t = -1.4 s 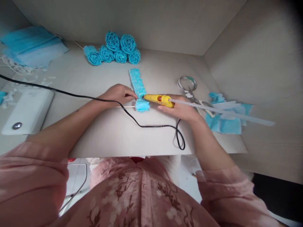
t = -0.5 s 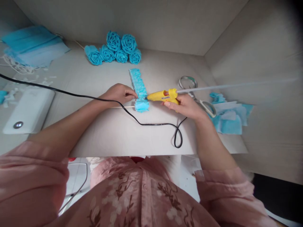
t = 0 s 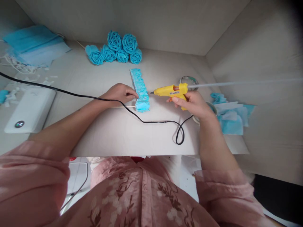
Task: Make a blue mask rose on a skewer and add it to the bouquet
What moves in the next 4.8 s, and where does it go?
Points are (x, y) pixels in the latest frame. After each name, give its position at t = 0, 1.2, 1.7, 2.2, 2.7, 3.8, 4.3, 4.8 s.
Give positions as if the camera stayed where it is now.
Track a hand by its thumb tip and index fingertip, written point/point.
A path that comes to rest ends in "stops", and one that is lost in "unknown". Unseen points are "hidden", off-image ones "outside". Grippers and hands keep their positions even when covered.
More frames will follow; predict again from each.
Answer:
yellow hot glue gun: (174, 91) (163, 98) (163, 98) (164, 95) (164, 94) (163, 94) (163, 93) (161, 96)
left hand: (133, 97)/(138, 98) (133, 96)/(138, 99) (132, 96)/(138, 98) (132, 97)/(138, 98) (134, 93)/(137, 95) (133, 101)/(131, 103) (129, 108)/(125, 108) (130, 108)/(123, 109)
right hand: (170, 98)/(168, 101) (159, 105)/(158, 102) (159, 105)/(160, 103) (161, 102)/(162, 103) (161, 101)/(161, 103) (159, 102)/(165, 106) (159, 101)/(164, 105) (158, 103)/(161, 105)

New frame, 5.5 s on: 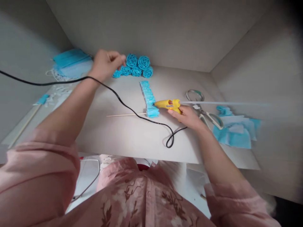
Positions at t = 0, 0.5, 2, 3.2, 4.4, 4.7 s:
yellow hot glue gun: (170, 105) (170, 105) (174, 102) (176, 101) (173, 101) (177, 101)
left hand: (129, 59)/(125, 69) (141, 99)/(143, 101) (145, 105)/(147, 107) stops
right hand: (167, 111)/(171, 116) (166, 112)/(173, 116) (169, 108)/(170, 113) (172, 108)/(171, 112) (168, 108)/(171, 113) (172, 107)/(171, 110)

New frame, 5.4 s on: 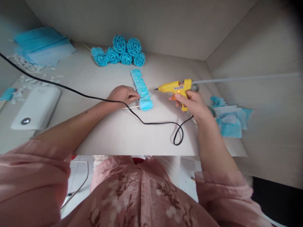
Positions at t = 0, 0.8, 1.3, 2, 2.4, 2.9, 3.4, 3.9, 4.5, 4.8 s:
yellow hot glue gun: (179, 88) (170, 93) (166, 94) (166, 93) (166, 93) (169, 91) (171, 90) (175, 88) (178, 87) (179, 85)
left hand: (138, 98)/(140, 99) (138, 98)/(139, 99) (138, 98)/(140, 99) (138, 96)/(139, 98) (138, 98)/(142, 99) (138, 99)/(141, 100) (138, 98)/(141, 100) (138, 99)/(141, 100) (137, 98)/(135, 98) (135, 95)/(134, 97)
right hand: (173, 94)/(172, 98) (166, 99)/(165, 103) (161, 100)/(163, 105) (161, 99)/(166, 106) (161, 99)/(166, 106) (163, 97)/(163, 103) (165, 95)/(165, 101) (169, 93)/(168, 98) (172, 91)/(169, 97) (173, 89)/(170, 94)

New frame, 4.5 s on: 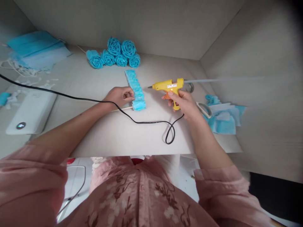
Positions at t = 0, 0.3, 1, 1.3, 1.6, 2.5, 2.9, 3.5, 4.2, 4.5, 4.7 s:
yellow hot glue gun: (172, 86) (173, 85) (168, 81) (167, 88) (165, 88) (162, 90) stops
left hand: (133, 99)/(132, 99) (131, 96)/(130, 98) (129, 106)/(132, 106) (128, 107)/(133, 105) (129, 105)/(133, 107) stops
right hand: (166, 90)/(165, 96) (167, 89)/(165, 94) (161, 88)/(162, 93) (162, 93)/(160, 97) (161, 93)/(160, 99) (158, 95)/(158, 102) stops

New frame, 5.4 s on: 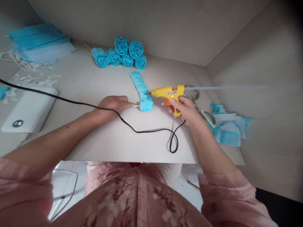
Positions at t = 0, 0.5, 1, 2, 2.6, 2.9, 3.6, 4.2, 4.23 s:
right hand: (168, 98)/(165, 103) (166, 101)/(163, 107) (164, 101)/(164, 109) (169, 100)/(173, 109) (163, 103)/(167, 110) (167, 102)/(171, 110) (169, 102)/(174, 110) (168, 105)/(174, 111) (168, 105)/(174, 110)

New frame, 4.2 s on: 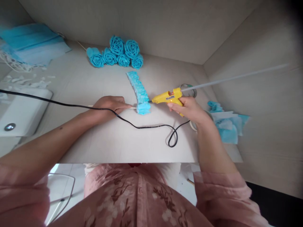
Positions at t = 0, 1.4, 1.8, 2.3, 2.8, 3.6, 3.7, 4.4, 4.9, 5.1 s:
yellow hot glue gun: (170, 97) (174, 92) (170, 96) (166, 98) (166, 98) (169, 99) (169, 99) (172, 101) (178, 88) (176, 89)
right hand: (165, 104)/(171, 110) (169, 97)/(167, 103) (164, 104)/(166, 111) (161, 106)/(164, 113) (161, 106)/(166, 113) (164, 106)/(170, 111) (164, 106)/(171, 111) (168, 109)/(171, 113) (174, 94)/(168, 96) (173, 95)/(169, 98)

